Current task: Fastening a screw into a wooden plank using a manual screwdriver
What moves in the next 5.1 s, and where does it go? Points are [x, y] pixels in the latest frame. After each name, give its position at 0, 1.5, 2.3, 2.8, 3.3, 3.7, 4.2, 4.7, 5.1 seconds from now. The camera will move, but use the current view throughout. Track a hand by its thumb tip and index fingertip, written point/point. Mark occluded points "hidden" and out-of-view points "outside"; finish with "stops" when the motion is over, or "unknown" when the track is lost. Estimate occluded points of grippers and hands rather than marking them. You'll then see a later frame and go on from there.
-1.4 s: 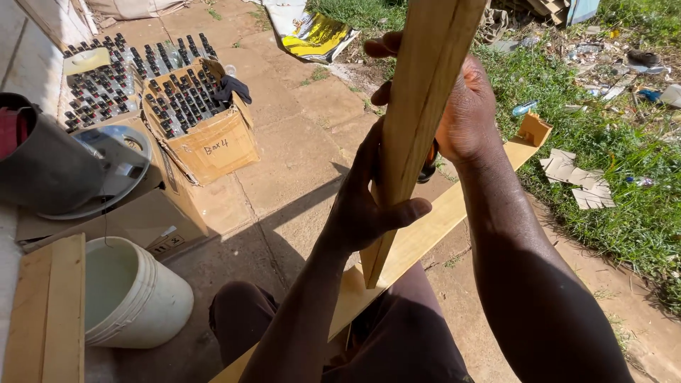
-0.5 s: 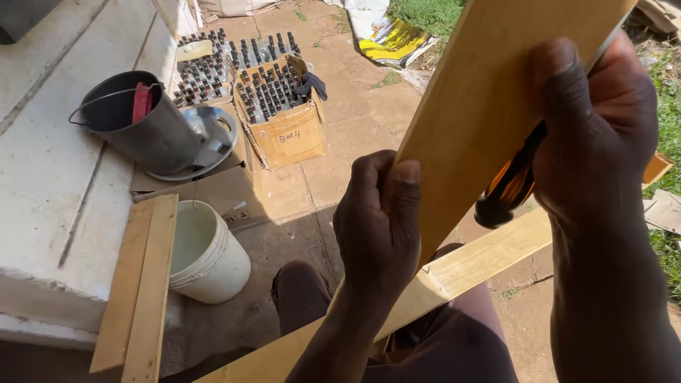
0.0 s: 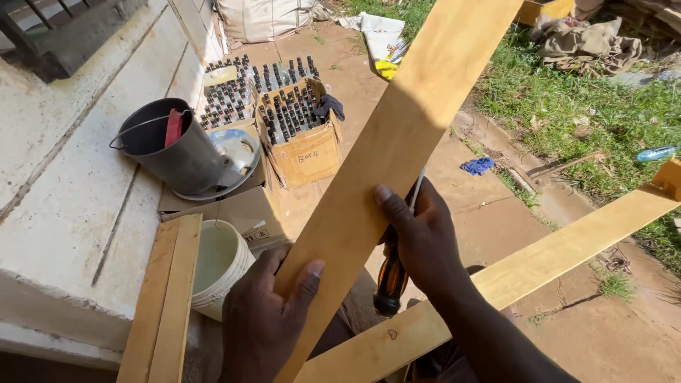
loose wooden plank: [388, 160] [204, 182] [339, 206] stops
long wooden plank with end block: [426, 324] [426, 324] [483, 279] [494, 268] [465, 261] [463, 261] [470, 263] [479, 264] [477, 266]
black and orange screwdriver: [400, 245] [511, 348] outside outside [500, 374] [502, 344] [508, 345] [519, 348] [525, 347]
left hand: [323, 268]/[300, 252] [120, 160]/[128, 140] [439, 342]/[440, 292] [407, 296]/[419, 278] [424, 292]/[411, 266] [422, 292]/[422, 267] [436, 289]/[437, 267] [446, 292]/[441, 263] [449, 291]/[444, 265]
right hand: [393, 193]/[390, 188] [521, 373]/[505, 377] outside outside outside/[511, 374] outside/[516, 359] outside/[527, 361] outside/[541, 363] outside/[548, 369]

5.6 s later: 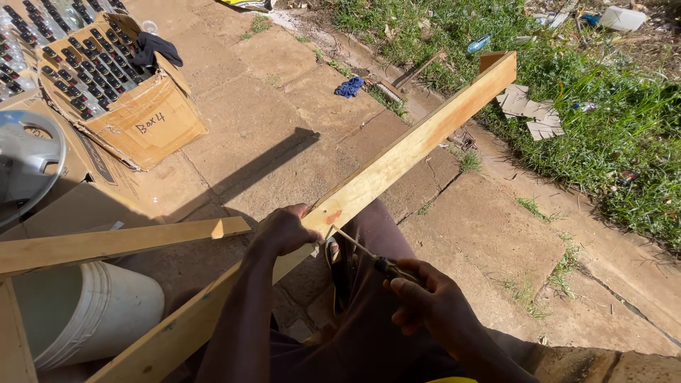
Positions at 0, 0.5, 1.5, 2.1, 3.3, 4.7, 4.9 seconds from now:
long wooden plank with end block: [320, 219] [319, 222] [322, 218] [323, 212] [297, 234] stops
black and orange screwdriver: [378, 260] [380, 261] [377, 254] [360, 191] [281, 183] [281, 178] [276, 193]
left hand: [318, 240]/[305, 210] [318, 243]/[305, 211] [318, 236]/[306, 204] [319, 209]/[301, 212] [286, 220]/[282, 230] [290, 209]/[284, 214] [283, 211]/[277, 217]
right hand: [403, 281]/[394, 264] [402, 295]/[398, 266] [403, 284]/[388, 246] [329, 184]/[350, 168] [271, 148]/[276, 160] [274, 162]/[283, 176] [274, 140]/[273, 172]

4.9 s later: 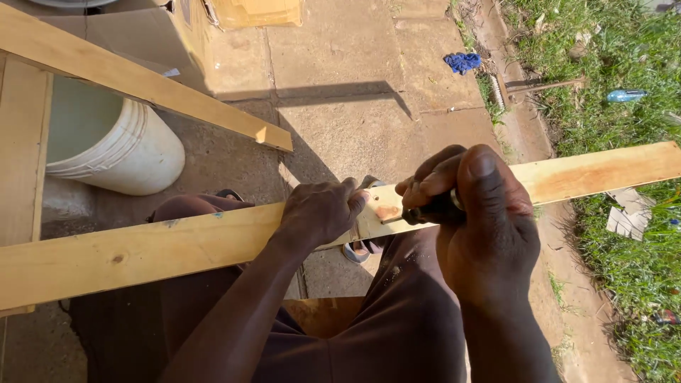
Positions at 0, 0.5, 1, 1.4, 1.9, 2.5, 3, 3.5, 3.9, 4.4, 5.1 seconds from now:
black and orange screwdriver: [424, 214] [440, 208] [409, 201] [421, 193] [401, 212] [447, 180] [398, 215] [416, 211] [406, 198] [409, 199] [415, 194]
right hand: [473, 150]/[433, 183] [516, 169]/[505, 199] [457, 135]/[433, 178] [459, 150]/[444, 186] [458, 151]/[456, 172] [494, 150]/[446, 185] [493, 139]/[452, 183] [494, 138]/[442, 170] [455, 145]/[427, 146] [484, 149]/[446, 157] [520, 109]/[445, 140]

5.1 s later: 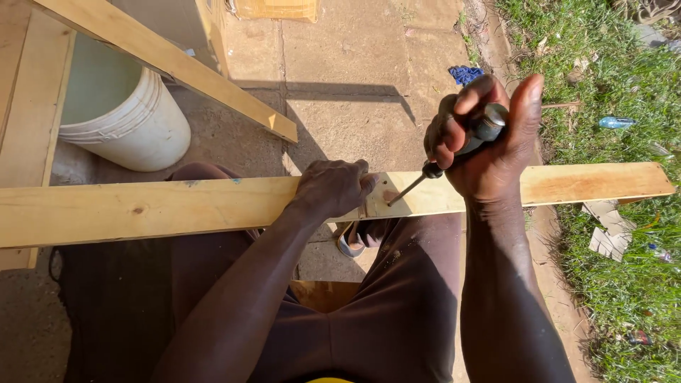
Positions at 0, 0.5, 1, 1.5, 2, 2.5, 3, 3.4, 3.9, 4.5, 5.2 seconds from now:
long wooden plank with end block: [368, 196] [368, 192] [372, 194] [376, 193] [379, 194] [381, 195] [380, 194] [382, 196] [383, 197] [374, 198] [371, 176]
black and orange screwdriver: [436, 167] [438, 166] [439, 158] [438, 169] [443, 180] [448, 172] [452, 177] [438, 191] [511, 161] [491, 221] [464, 235]
left hand: [375, 177]/[361, 174] [375, 174]/[359, 172] [376, 173]/[363, 171] [380, 171]/[364, 170] [384, 171]/[368, 171] [386, 173]/[369, 170] [386, 173]/[371, 167] [386, 173]/[370, 170] [386, 176]/[367, 173] [372, 180]/[363, 161] [344, 191]/[367, 165]
right hand: [541, 95]/[470, 120] [543, 94]/[473, 114] [519, 84]/[478, 79] [454, 109]/[475, 116] [463, 169]/[475, 131] [469, 157]/[473, 116] [494, 175]/[473, 141] [491, 184]/[461, 190] [582, 148]/[572, 128] [540, 237]/[533, 229] [470, 285]/[460, 243]

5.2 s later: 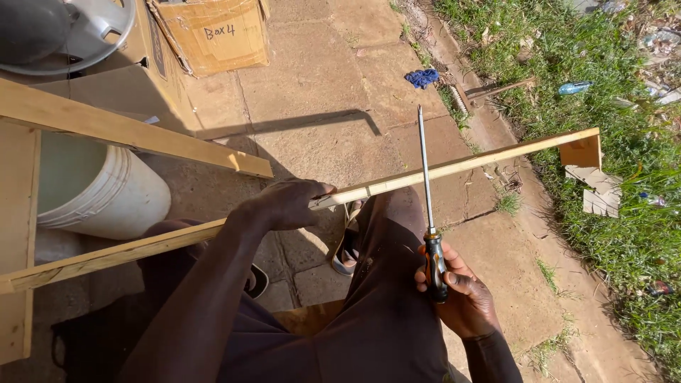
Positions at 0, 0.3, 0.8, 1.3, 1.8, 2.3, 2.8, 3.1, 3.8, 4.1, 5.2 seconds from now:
long wooden plank with end block: [335, 198] [328, 195] [336, 202] [338, 242] [335, 242] [340, 243] [338, 241] [337, 243] [339, 241] [341, 238] [284, 250]
black and orange screwdriver: [432, 232] [431, 232] [432, 237] [497, 247] [480, 256] [475, 237] [443, 209] [412, 214] [365, 252] [369, 239] [375, 207]
left hand: [312, 218]/[330, 188] [306, 212]/[318, 193] [302, 221]/[328, 197] [325, 262]/[335, 241] [335, 279]/[338, 242] [337, 272]/[338, 244] [337, 269]/[337, 246] [336, 269]/[339, 245] [337, 268]/[338, 241] [338, 266]/[338, 239] [388, 248]/[370, 219]
right hand: [448, 280]/[432, 240] [450, 277]/[432, 240] [460, 280]/[448, 249] [561, 268]/[554, 246] [549, 266]/[550, 249] [548, 245]/[550, 216] [490, 183]/[506, 167] [427, 177]/[461, 168] [362, 268]/[370, 245] [382, 268]/[369, 237] [357, 245]/[409, 216]

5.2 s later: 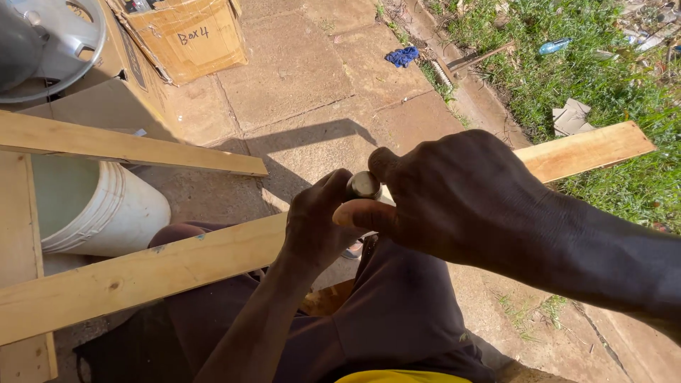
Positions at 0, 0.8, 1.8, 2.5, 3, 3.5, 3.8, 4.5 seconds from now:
long wooden plank with end block: [279, 237] [279, 237] [356, 218] [340, 213] [330, 217] [326, 217] [328, 221] [324, 216]
black and orange screwdriver: [364, 186] [370, 198] [429, 212] [466, 229] [439, 209] [387, 147] [372, 151] [391, 146]
left hand: [383, 225]/[361, 199] [382, 230]/[357, 205] [355, 251]/[365, 222] [306, 226]/[305, 207] [313, 201]/[300, 215] [320, 199]/[308, 210] stops
right hand: [350, 225]/[398, 190] [347, 233]/[389, 182] [458, 210]/[459, 188] [439, 243]/[452, 215] [417, 210]/[416, 196] [370, 149]/[375, 144] [374, 136]/[375, 134] [395, 121]/[389, 130]

